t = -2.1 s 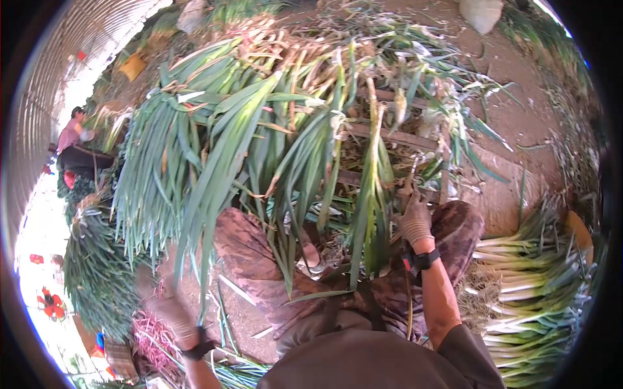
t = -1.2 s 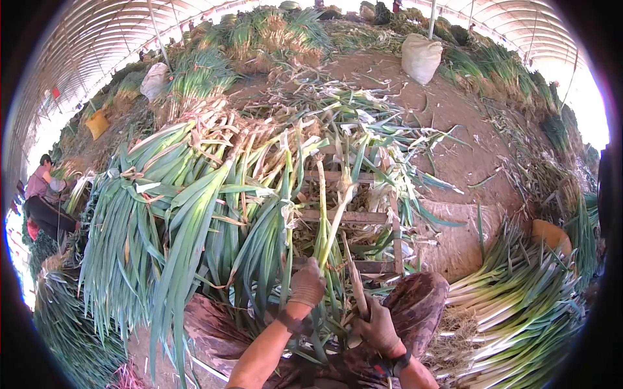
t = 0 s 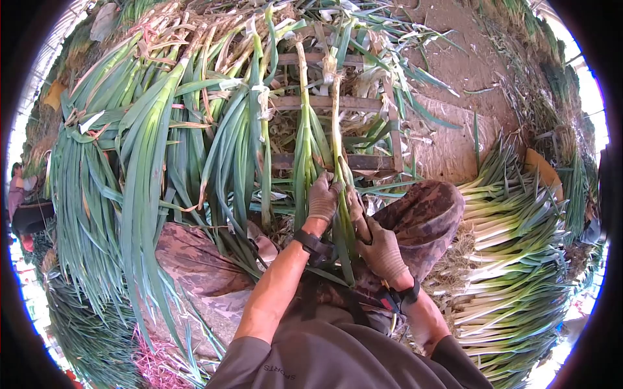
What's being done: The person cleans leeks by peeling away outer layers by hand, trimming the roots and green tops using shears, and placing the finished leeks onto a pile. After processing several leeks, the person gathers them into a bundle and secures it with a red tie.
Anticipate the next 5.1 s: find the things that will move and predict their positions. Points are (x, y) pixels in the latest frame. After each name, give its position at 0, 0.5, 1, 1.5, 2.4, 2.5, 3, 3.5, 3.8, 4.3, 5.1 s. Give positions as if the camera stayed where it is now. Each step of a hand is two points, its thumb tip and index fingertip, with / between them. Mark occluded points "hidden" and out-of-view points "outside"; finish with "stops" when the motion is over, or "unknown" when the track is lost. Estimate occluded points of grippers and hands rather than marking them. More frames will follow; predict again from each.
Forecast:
long-tipped trimming tool: (356, 211) (352, 159) (352, 139) (339, 167) (341, 170) (340, 162) (328, 112) (342, 150) (368, 149) (317, 164) (343, 196)
slender leek: (340, 170) (338, 167) (341, 162) (368, 152) stops
leek with forked leaves: (306, 141) (306, 141) (306, 141) (305, 123) (315, 152) (315, 151) (310, 143) (310, 143) (348, 145) (342, 140) (342, 140)
leek with a folded leaf: (255, 112) (255, 112) (255, 112) (255, 112) (255, 112) (255, 112) (255, 112) (255, 112) (255, 112) (252, 98) (310, 143)
left hand: (341, 181)/(336, 178) (338, 182)/(334, 177) (342, 183)/(338, 178) (313, 147)/(300, 136) (325, 169)/(311, 156) (325, 169)/(310, 156) (324, 171)/(311, 157) (326, 169)/(316, 156) (353, 186)/(346, 169) (246, 126)/(236, 114) (321, 186)/(296, 161)
right hand: (359, 239)/(365, 224) (352, 181)/(360, 171) (354, 164)/(361, 156) (341, 201)/(346, 177) (348, 199)/(354, 180) (345, 190)/(352, 171) (333, 133)/(341, 125) (348, 176)/(352, 162) (363, 182)/(366, 164) (324, 202)/(328, 175) (345, 227)/(354, 201)

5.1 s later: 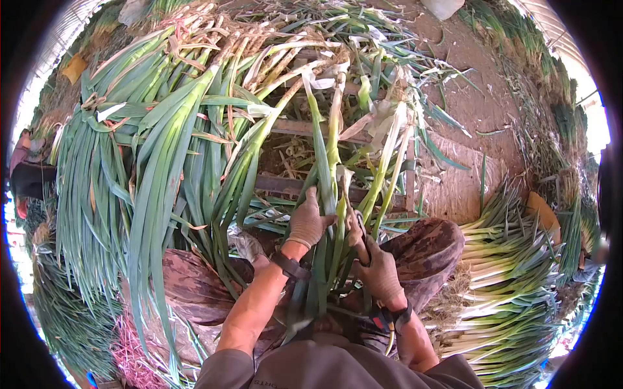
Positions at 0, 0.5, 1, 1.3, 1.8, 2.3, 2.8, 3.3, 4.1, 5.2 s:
long-tipped trimming tool: (356, 231) (349, 186) (349, 135) (352, 109) (358, 198) (377, 167) (385, 161) (348, 184) (347, 216) (336, 222)
leek with a folded leaf: (330, 175) (329, 174) (331, 165) (330, 163) (336, 166) (370, 182) (361, 179) (356, 176) stops
pale-stemmed leek: (255, 146) (255, 146) (255, 146) (255, 146) (255, 146) (255, 146) (255, 146) (266, 131) (322, 188) (316, 199)
left hand: (336, 218)/(314, 190) (336, 213)/(315, 185) (337, 212)/(315, 182) (334, 213)/(310, 183) (340, 219)/(322, 183) (372, 235)/(364, 203) (353, 210)/(344, 190) (255, 142)/(252, 135) (326, 213)/(313, 191) (318, 226)/(309, 220)
right hand: (355, 261)/(366, 237) (351, 213)/(360, 189) (349, 158)/(357, 147) (349, 134)/(358, 126) (362, 225)/(367, 202) (371, 197)/(379, 177) (377, 190)/(383, 174) (350, 222)/(354, 196) (352, 255)/(359, 225) (340, 251)/(350, 224)

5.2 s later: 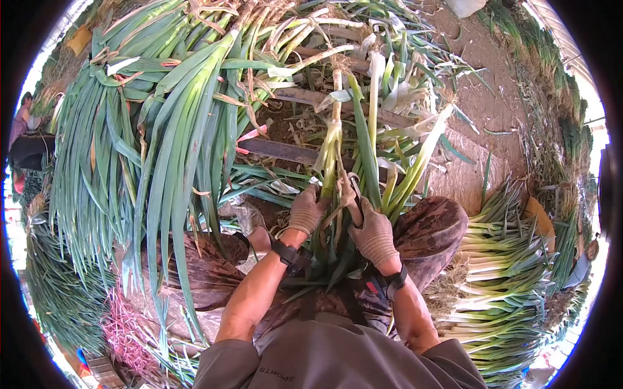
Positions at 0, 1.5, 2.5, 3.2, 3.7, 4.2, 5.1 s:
long-tipped trimming tool: (349, 194) (345, 205) (346, 126) (355, 125) (366, 130) (359, 126) (357, 178)
pale-stemmed leek: (329, 170) (322, 161) (324, 153) (328, 153) (338, 158) (337, 159) (330, 161)
left hand: (330, 197)/(321, 191) (319, 185)/(310, 178) (316, 187)/(313, 183) (322, 188)/(316, 180) (338, 188)/(325, 182) (343, 191)/(320, 180) (337, 187)/(314, 170)
right hand: (352, 225)/(363, 198) (351, 237)/(357, 209) (347, 148)/(358, 138) (354, 143)/(364, 133) (361, 149)/(373, 140) (357, 147)/(368, 138) (360, 211)/(368, 193)

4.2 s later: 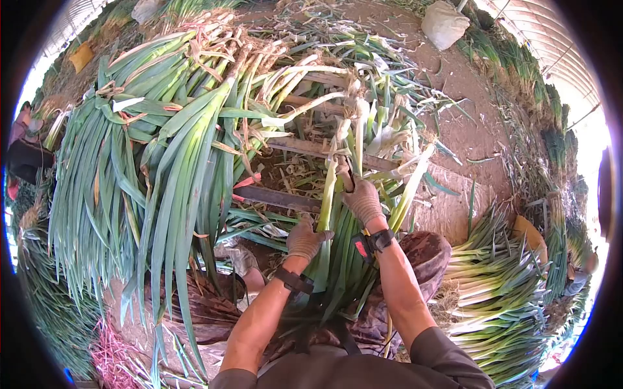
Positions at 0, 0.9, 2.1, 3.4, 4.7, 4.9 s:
long-tipped trimming tool: (346, 173) (345, 222) (317, 189) hidden (338, 196) (340, 184)
pale-stemmed leek: (326, 204) (320, 206) (309, 217) (322, 257) (319, 205) (319, 201)
left hand: (333, 233)/(310, 224) (327, 230)/(305, 215) (355, 253)/(350, 242) (317, 227)/(310, 216) (312, 219)/(314, 225) (310, 219)/(313, 227)
right hand: (344, 192)/(354, 184) (349, 252)/(355, 235) (327, 219)/(331, 195) (352, 266)/(355, 240) (335, 219)/(347, 206) (337, 202)/(347, 194)

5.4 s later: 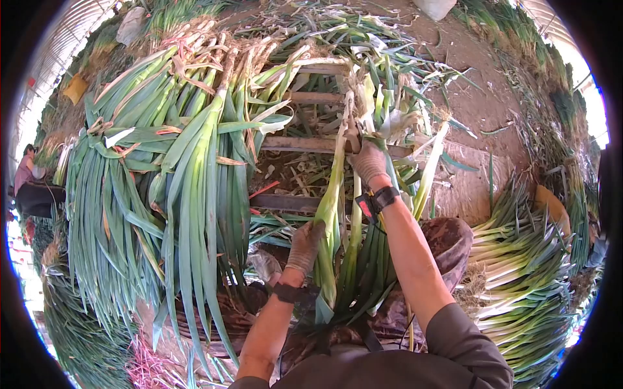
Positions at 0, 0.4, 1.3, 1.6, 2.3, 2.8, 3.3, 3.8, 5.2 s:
long-tipped trimming tool: (352, 138) (366, 185) (316, 216) (320, 224) (357, 239) (355, 255) (350, 269) (336, 253) (324, 148)
pale-stemmed leek: (331, 199) (338, 203) (354, 211) stops
large long-leaved leek: (201, 148) (201, 148) (198, 148) (208, 148) (328, 208) (336, 214) (312, 225) (309, 232) (303, 216)
left hand: (322, 222)/(327, 229) (327, 220)/(335, 225) (227, 160)/(207, 136) (211, 155)/(205, 146) (327, 240)/(319, 231) (322, 249)/(313, 236) (314, 224)/(298, 212) (312, 228)/(297, 215) (309, 231)/(298, 217)
right hand: (349, 155)/(360, 148) (363, 209)/(372, 196) (330, 254)/(331, 220) (330, 263)/(331, 233) (362, 271)/(368, 241) (361, 288)/(369, 260) (353, 303)/(363, 274) (341, 283)/(350, 259) (330, 173)/(337, 165)

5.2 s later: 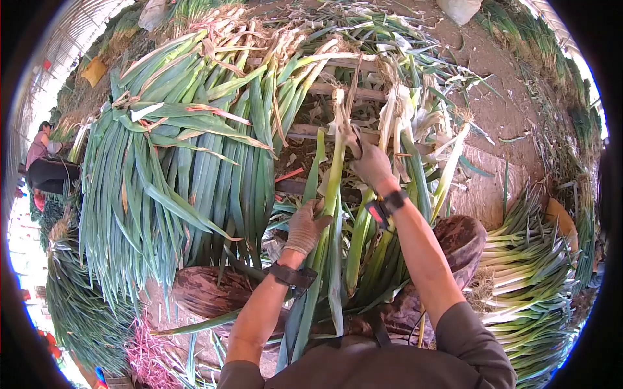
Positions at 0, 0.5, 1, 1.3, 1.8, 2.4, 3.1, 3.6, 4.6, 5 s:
long-tipped trimming tool: (350, 138) (368, 236) (375, 211) (367, 266) (377, 201) (326, 184) (352, 194) (381, 218) (353, 253) (347, 222)
large long-leaved leek: (331, 199) (337, 204) (340, 214) (339, 213) (350, 215) (368, 198) stops
pair of unpeeled leeks: hidden hidden hidden hidden hidden (266, 137) (299, 134) (353, 208) (338, 209) (333, 204)
left hand: (331, 218)/(320, 204) (335, 220)/(324, 206) (337, 222)/(329, 213) (336, 223)/(320, 206) (347, 232)/(336, 209) (281, 184)/(256, 164) (313, 197)/(316, 183) (338, 247)/(321, 232) (316, 206)/(325, 214) (318, 207)/(327, 215)
right hand: (355, 163)/(362, 156) (374, 265)/(379, 240) (380, 241)/(384, 220) (374, 295)/(381, 266) (380, 232)/(386, 210) (342, 232)/(342, 198) (356, 237)/(360, 206) (381, 253)/(388, 225) (362, 285)/(367, 260) (354, 254)/(361, 230)

